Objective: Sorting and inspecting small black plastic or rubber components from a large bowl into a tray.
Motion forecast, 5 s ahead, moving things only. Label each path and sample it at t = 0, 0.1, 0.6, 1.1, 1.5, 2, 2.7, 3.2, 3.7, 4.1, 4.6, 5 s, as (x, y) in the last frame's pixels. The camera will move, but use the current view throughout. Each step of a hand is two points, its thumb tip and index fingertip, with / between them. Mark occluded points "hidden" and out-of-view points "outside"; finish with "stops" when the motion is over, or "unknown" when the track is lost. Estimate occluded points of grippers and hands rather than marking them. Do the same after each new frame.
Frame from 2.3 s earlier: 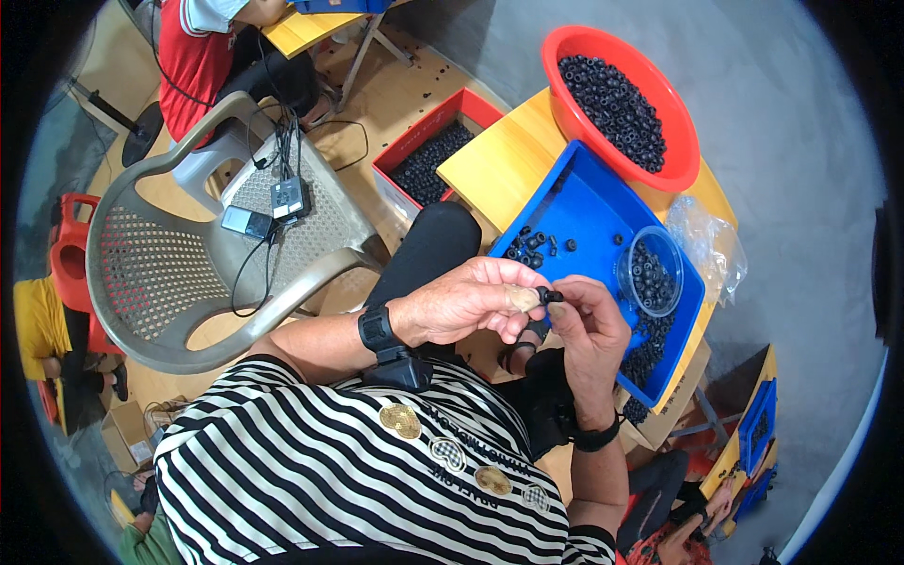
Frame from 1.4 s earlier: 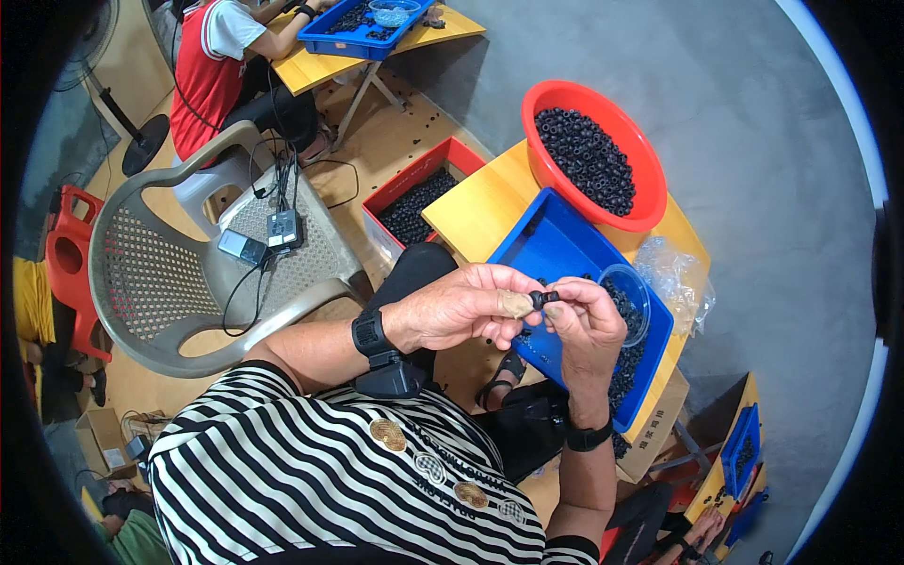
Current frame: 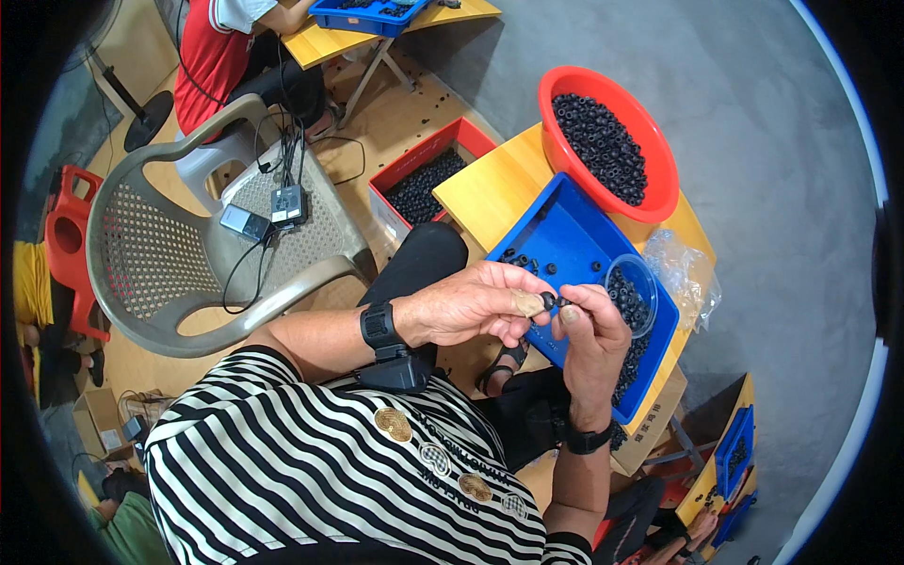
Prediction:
left hand: (532, 294)/(552, 297) (534, 296)/(551, 299) (533, 297)/(544, 304) (529, 294)/(540, 301) (532, 302)/(537, 313) (540, 308)/(545, 317) (536, 296)/(548, 308) (537, 301)/(537, 319) (538, 308)/(538, 323) (538, 301)/(542, 316) (551, 310)/(563, 288) (560, 280)/(567, 275)
right hand: (565, 307)/(564, 292) (562, 307)/(562, 291) (554, 305)/(555, 292) (551, 305)/(549, 289) (543, 309)/(541, 295) (529, 319)/(555, 284) (532, 310)/(555, 291) (521, 313)/(547, 289) (513, 318)/(544, 294) (517, 317)/(543, 292) (506, 318)/(529, 295) (518, 302)/(529, 281)

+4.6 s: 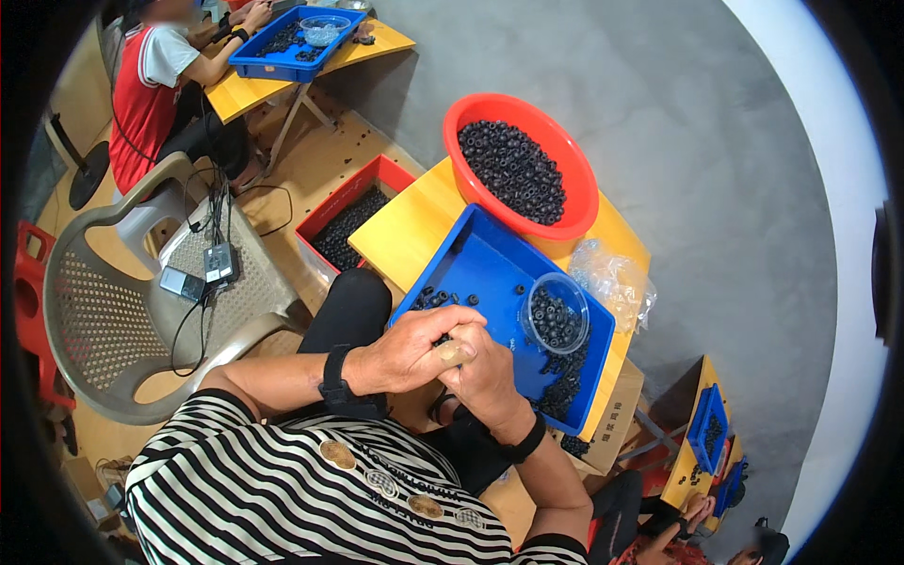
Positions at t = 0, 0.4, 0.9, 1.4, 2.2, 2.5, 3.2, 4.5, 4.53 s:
black round plastic housing: hidden hidden hidden hidden hidden hidden (459, 342) (432, 349) (433, 347)
left hand: (468, 347)/(480, 322) (470, 318)/(481, 310) (425, 299)/(451, 317) (416, 303)/(439, 316) (413, 307)/(431, 320) (413, 309)/(430, 318) (431, 356)/(441, 336) (432, 359)/(441, 347) (433, 358)/(441, 345)
right hand: (431, 358)/(448, 333) (439, 341)/(445, 320) (518, 329)/(529, 303) (549, 333)/(564, 310) (469, 350)/(468, 338) (464, 354)/(460, 344) (464, 351)/(467, 346) (475, 368)/(474, 356) (475, 367)/(474, 356)

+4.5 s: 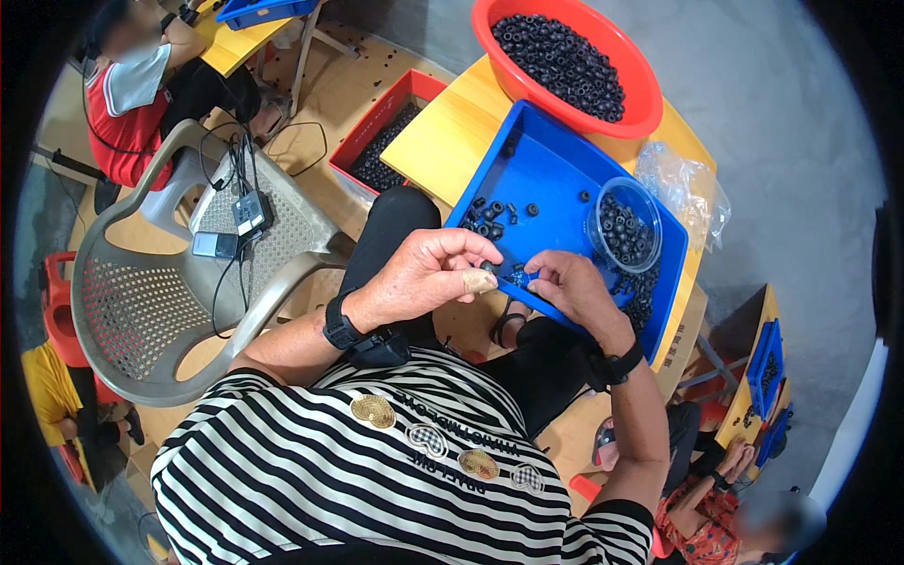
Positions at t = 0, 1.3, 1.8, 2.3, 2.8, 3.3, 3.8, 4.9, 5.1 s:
black round plastic housing: (487, 267) (485, 272) (498, 270) (505, 262) (506, 256) (503, 260) (499, 272) (503, 281) (506, 280)
tiny metal spring: hidden hidden hidden (561, 276) (528, 265) (512, 262) hidden hidden hidden
left hand: (489, 281)/(498, 264) (484, 290)/(495, 264) (495, 283)/(505, 261) (491, 263)/(520, 256) (488, 249)/(517, 246) (485, 252)/(508, 253) (483, 264)/(504, 265) (492, 272)/(508, 279) (491, 269)/(508, 279)
right hand: (537, 286)/(536, 272) (537, 273)/(535, 260) (547, 270)/(546, 253) (571, 280)/(572, 266) (533, 270)/(540, 260) (509, 271)/(513, 252) (501, 279)/(504, 259) (626, 292)/(627, 283) (629, 290)/(628, 281)

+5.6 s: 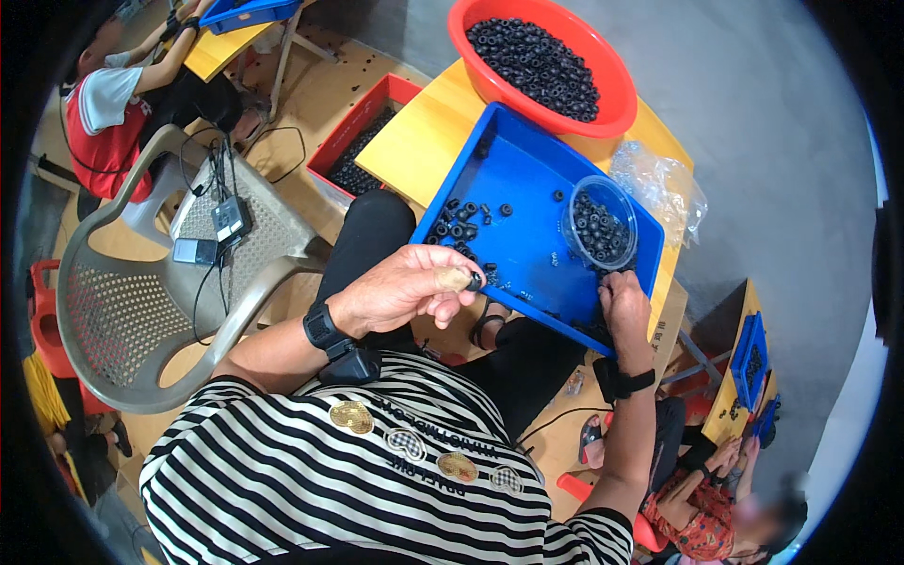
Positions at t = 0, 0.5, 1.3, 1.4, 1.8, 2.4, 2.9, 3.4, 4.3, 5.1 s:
black round plastic housing: (475, 281) (493, 290) (491, 293) (492, 291) (485, 286) (484, 285) (488, 283) hidden hidden hidden
small black plastic plunger: hidden (566, 290) (500, 284) (500, 283) (494, 277) (494, 276) hidden hidden hidden hidden
left hand: (462, 274)/(478, 280) (479, 282)/(495, 284) (477, 287)/(494, 284) (477, 285)/(494, 282) (470, 277)/(488, 276) (468, 273)/(485, 275) (477, 275)/(485, 284) (486, 275)/(497, 288) (483, 264)/(495, 273) (510, 283)/(502, 312)
right hand: (605, 289)/(609, 283) (575, 288)/(565, 283) (509, 288)/(505, 275) (508, 287)/(503, 274) (503, 280)/(498, 268) (500, 278)/(495, 267) (478, 293)/(489, 266) (471, 285)/(496, 267) (477, 292)/(500, 250) (483, 294)/(538, 285)

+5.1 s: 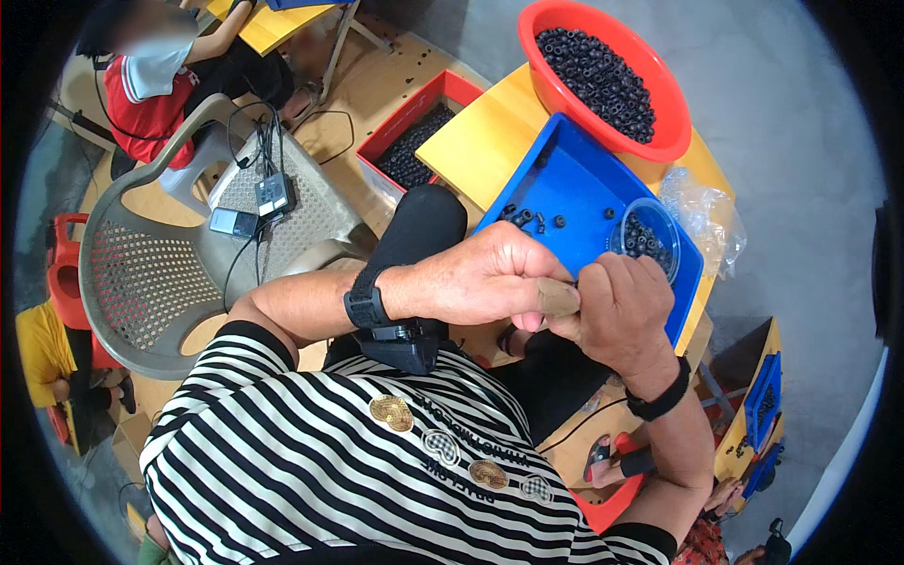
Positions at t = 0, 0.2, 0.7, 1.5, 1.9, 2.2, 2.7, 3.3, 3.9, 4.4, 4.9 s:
black round plastic housing: hidden hidden (576, 288) (557, 271) (556, 285) (558, 282) (546, 277) (545, 285) (545, 282) (547, 277) (544, 274)
small black plastic plunger: hidden hidden hidden (570, 268) (566, 290) (572, 287) (582, 280) (558, 275) (552, 275) (558, 267) (551, 267)
left hand: (569, 294)/(555, 320) (568, 285)/(555, 312) (572, 270)/(568, 305) (552, 259)/(552, 291) (551, 272)/(553, 299) (545, 267)/(555, 289) (533, 262)/(545, 286) (534, 268)/(545, 292) stops
right hand: (538, 301)/(592, 298) (531, 293)/(589, 290) (543, 285)/(595, 292) (549, 283)/(558, 259) (571, 279)/(566, 269) (569, 289)/(574, 275) (596, 279)/(582, 269) (568, 281)/(563, 260) (559, 275)/(552, 263) (567, 266)/(556, 252) (557, 266)/(552, 256)

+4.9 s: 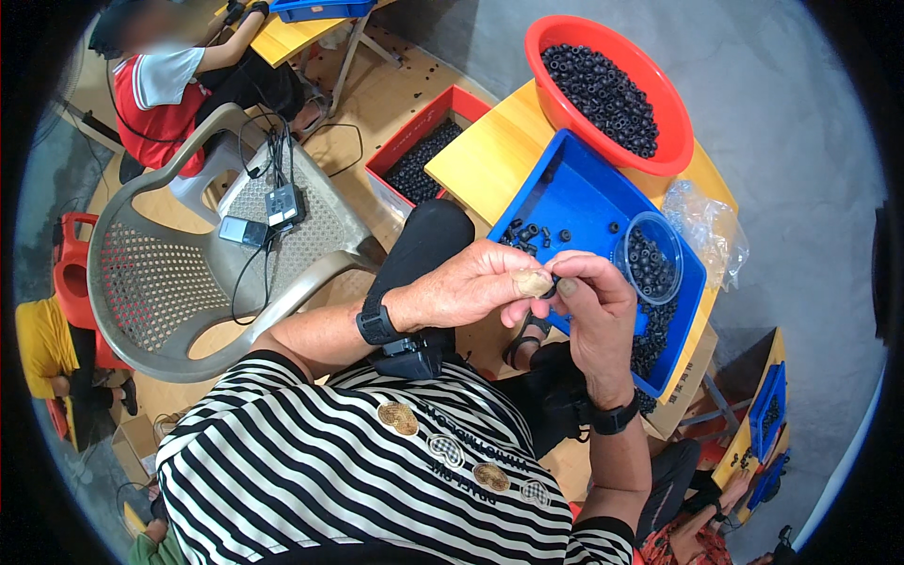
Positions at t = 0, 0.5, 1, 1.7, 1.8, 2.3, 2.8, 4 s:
left hand: (545, 279)/(548, 307) (543, 269)/(547, 295) (541, 266)/(550, 277) (542, 267)/(554, 276) (537, 263)/(553, 274) (544, 277)/(543, 299) (547, 275)/(554, 286) (561, 290)/(554, 314)
right hand: (562, 280)/(558, 271) (560, 273)/(555, 263) (554, 275)/(550, 256) (535, 288)/(559, 252) (536, 287)/(561, 253) (528, 295)/(553, 263) (535, 294)/(558, 251) (548, 296)/(568, 270)

